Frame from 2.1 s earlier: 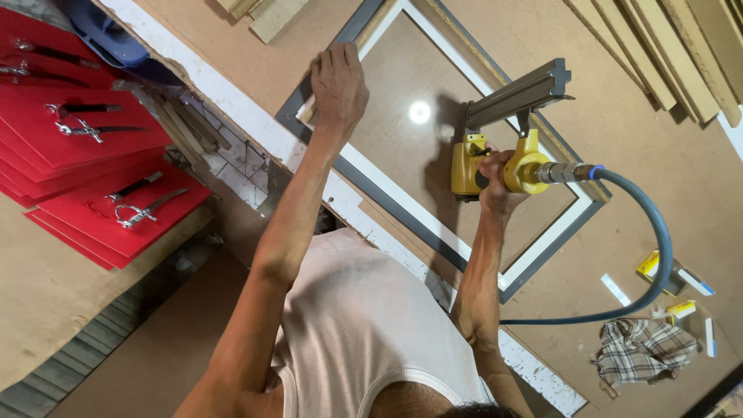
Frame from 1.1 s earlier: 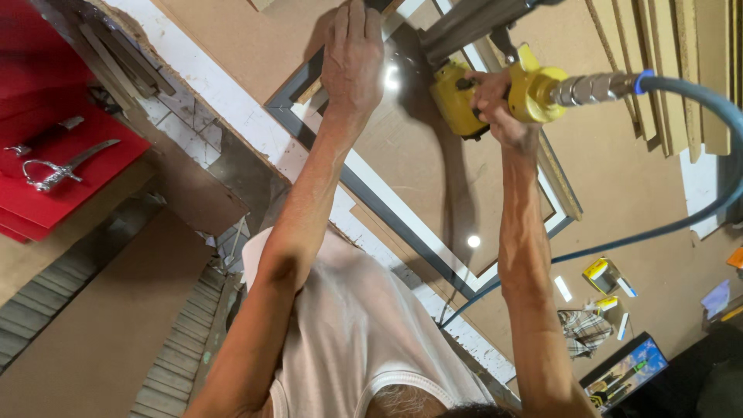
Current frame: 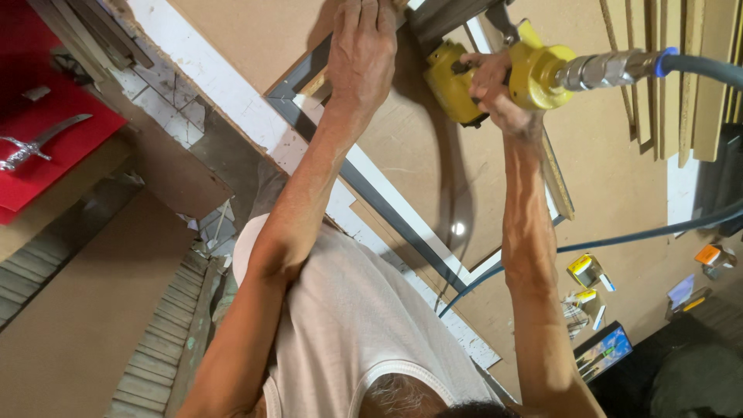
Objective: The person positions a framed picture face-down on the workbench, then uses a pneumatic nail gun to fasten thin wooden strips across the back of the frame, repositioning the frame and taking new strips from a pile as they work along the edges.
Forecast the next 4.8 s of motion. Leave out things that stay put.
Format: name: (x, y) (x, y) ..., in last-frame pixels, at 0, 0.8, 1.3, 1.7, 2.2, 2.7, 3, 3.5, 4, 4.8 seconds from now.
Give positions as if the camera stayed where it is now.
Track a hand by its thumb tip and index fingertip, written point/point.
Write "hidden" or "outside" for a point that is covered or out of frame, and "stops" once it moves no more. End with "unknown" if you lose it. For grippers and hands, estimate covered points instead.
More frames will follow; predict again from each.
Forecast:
yellow pneumatic nail gun: (488, 56) (433, 93) (472, 142) (507, 296) (484, 313) (489, 317) (490, 321) (488, 335) stops
black picture frame with white border: (418, 116) (418, 116) (418, 116) (424, 122) outside (559, 237) (446, 189) (449, 183) stops
short wooden strip: (366, 37) (360, 36) (358, 28) outside (504, 136) (632, 285) (497, 282) (514, 276) stops
long wooden strip: hidden hidden hidden hidden hidden hidden hidden (631, 15) (573, 42) (481, 134)
left hand: (375, 38)/outside (322, 72)/(326, 52) (326, 65)/(331, 41) (297, 9)/outside outside (651, 249)/(651, 253) (511, 269)/(515, 272) (637, 30)/(661, 32) (579, 42)/(587, 45) (480, 131)/(483, 134)
right hand: (484, 89)/(488, 93) (432, 124)/(439, 131) (467, 178)/(474, 174) (497, 303)/(516, 306) (479, 317)/(480, 320) (479, 316)/(485, 319) (483, 324)/(490, 329) (489, 339)/(493, 342) (479, 338)/(483, 341) (485, 332)/(488, 336)

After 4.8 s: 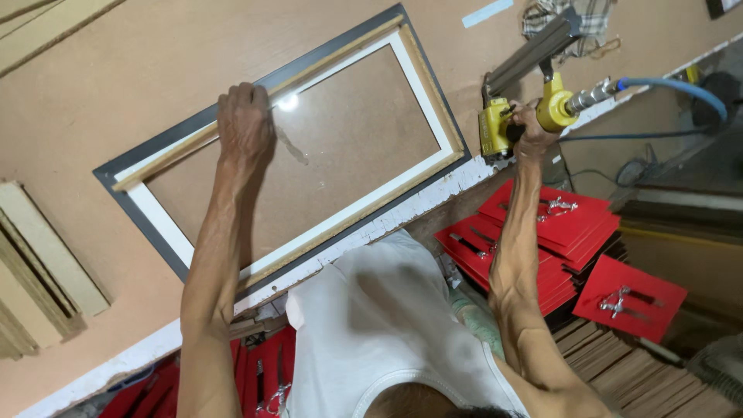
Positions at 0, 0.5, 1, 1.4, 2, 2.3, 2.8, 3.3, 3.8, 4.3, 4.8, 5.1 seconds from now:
yellow pneumatic nail gun: (526, 102) (532, 95) (479, 79) (432, 78) (425, 80) (418, 88) (360, 98) (364, 102) (291, 147) (269, 152) (298, 143) (326, 109)
long wooden strip: (261, 101) (255, 101) (259, 101) (243, 111) (240, 115) (238, 116) (226, 109) (224, 111) (213, 109) (230, 106) (210, 111) (212, 113)
left hand: (257, 103)/(262, 98) (290, 79)/(302, 65) (296, 87)/(306, 73) (306, 92)/(311, 75) (305, 99)/(311, 84) (304, 96)/(310, 81) (245, 122)/(248, 108) (242, 123)/(251, 108) (199, 140)/(201, 130) (220, 146)/(216, 124) (207, 146)/(200, 125) (121, 228)/(83, 218)
right hand: (527, 104)/(535, 100) (533, 108)/(540, 102) (484, 100)/(507, 71) (433, 89)/(435, 82) (434, 93)/(435, 95) (426, 108)/(426, 102) (364, 118)/(364, 110) (369, 121)/(370, 114) (295, 162)/(295, 156) (280, 176)/(275, 167) (310, 164)/(308, 150) (339, 129)/(335, 85)

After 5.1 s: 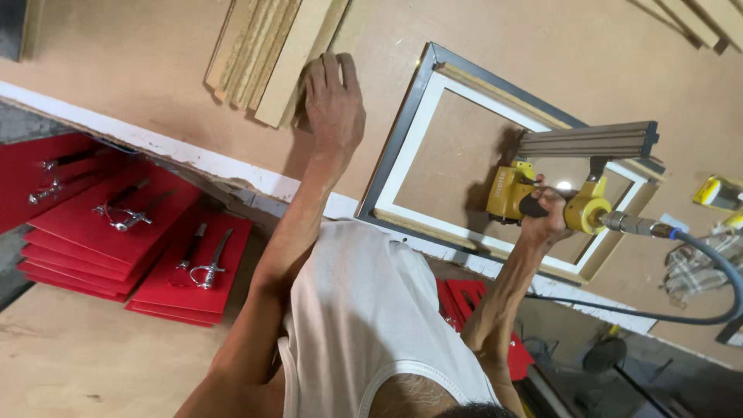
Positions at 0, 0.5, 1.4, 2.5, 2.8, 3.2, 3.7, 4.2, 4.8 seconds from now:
yellow pneumatic nail gun: (557, 180) (544, 157) (538, 156) (500, 105) (491, 116) (457, 165) (456, 162) (504, 175) (640, 307)
black picture frame with white border: (505, 168) (505, 168) (505, 168) (505, 168) (505, 168) (505, 168) (505, 168) (505, 168) (484, 197)
short wooden strip: (619, 230) (619, 230) (619, 230) (619, 230) (619, 230) (619, 230) (619, 230) (619, 230) (603, 255)
long wooden strip: (546, 120) (546, 120) (546, 120) (546, 120) (546, 120) (546, 120) (546, 120) (546, 120) (503, 119)
short wooden strip: (331, 52) (354, 78) (388, 117) (395, 129) (398, 127) (399, 126) (399, 125) (397, 123) (349, 114)
right hand: (548, 199)/(585, 177) (536, 163)/(543, 158) (529, 169)/(539, 164) (504, 122)/(512, 123) (501, 141)/(509, 140) (469, 182)/(481, 182) (469, 180)/(479, 182) (514, 201)/(523, 201) (648, 313)/(643, 314)

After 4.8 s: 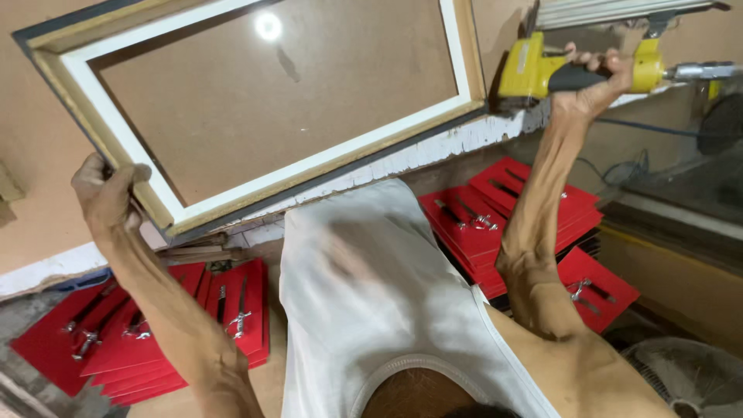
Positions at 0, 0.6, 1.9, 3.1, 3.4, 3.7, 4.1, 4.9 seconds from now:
yellow pneumatic nail gun: (586, 58) (550, 35) (550, 35) (550, 35) (550, 35) (550, 35) (550, 35) (548, 42)
black picture frame with white border: (273, 99) (307, 59) hidden hidden hidden hidden hidden hidden
black picture frame with white border: hidden hidden hidden hidden hidden outside (258, 51) (246, 68)
short wooden strip: (468, 41) (430, 39) hidden hidden hidden hidden hidden hidden
long wooden strip: (163, 6) outside hidden hidden hidden hidden hidden hidden
short wooden strip: (99, 134) (142, 137) hidden hidden hidden hidden hidden hidden
left hand: (143, 169)/(125, 149) (141, 187)/(85, 130) unknown
right hand: (616, 54)/(614, 60) (461, 125)/(429, 110) unknown

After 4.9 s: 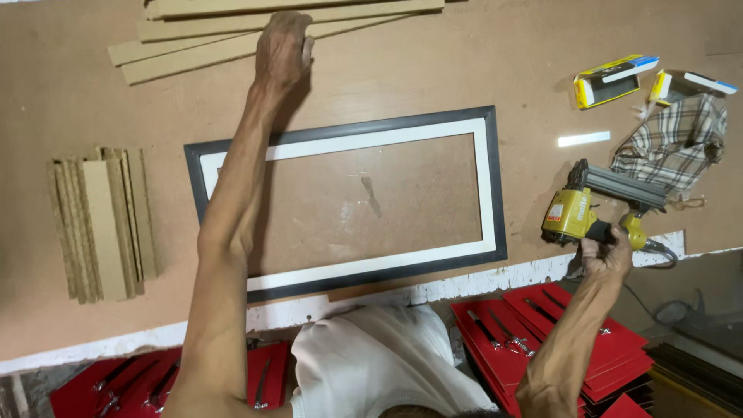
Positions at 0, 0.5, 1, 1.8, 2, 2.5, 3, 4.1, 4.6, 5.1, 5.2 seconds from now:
yellow pneumatic nail gun: (604, 211) (617, 207) (582, 192) (585, 199) (581, 196) (527, 173) (483, 156) (370, 172) (358, 186) (246, 197) (237, 194)
long wooden strip: (290, 21) (290, 17) (304, 95) (347, 144) (343, 144) (340, 149) (328, 156) (347, 146) (351, 144) stops
left hand: (309, 34)/(309, 19) (311, 25)/(315, 14) (316, 90)/(317, 85) (344, 144)/(356, 137) (382, 137)/(396, 127) (395, 142)/(407, 132) (401, 145)/(410, 139) (336, 150)/(345, 143) (332, 150)/(341, 139) (273, 159)/(281, 146) (281, 157)/(286, 143)
right hand: (614, 217)/(612, 215) (618, 227)/(631, 223) (572, 202)/(586, 195) (585, 209)/(597, 200) (586, 208)/(599, 203) (538, 193)/(543, 193) (510, 186)/(513, 188) (422, 191)/(426, 184) (407, 205)/(410, 196) (328, 206)/(327, 198) (324, 206)/(323, 197)

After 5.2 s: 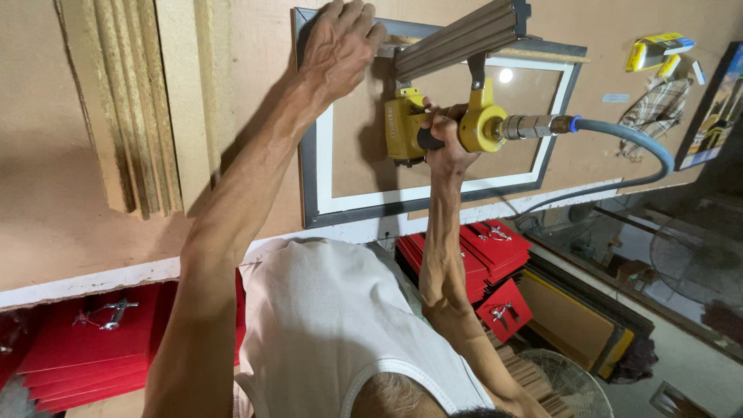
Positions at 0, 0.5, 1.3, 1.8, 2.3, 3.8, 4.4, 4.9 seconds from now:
yellow pneumatic nail gun: (450, 102) (450, 105) (473, 65) (452, 59) (453, 51) (395, 27) (394, 73) (379, 110)
long wooden strip: (455, 46) (451, 47) (442, 10) stops
short wooden strip: hidden hidden (145, 124) (276, 92) (282, 100) (301, 97) stops
left hand: (358, 40)/(372, 24) (354, 47)/(368, 29) (158, 107)/(120, 78) (284, 114)/(276, 97) (286, 100)/(277, 84) (303, 106)/(289, 84) (311, 125)/(288, 108) (308, 159)/(295, 148)
right hand: (441, 121)/(450, 112) (443, 126)/(454, 117) (472, 85)/(479, 76) (448, 79)/(457, 72) (460, 79)/(467, 67) (415, 51)/(420, 48) (417, 100)/(423, 95) (403, 130)/(413, 129)

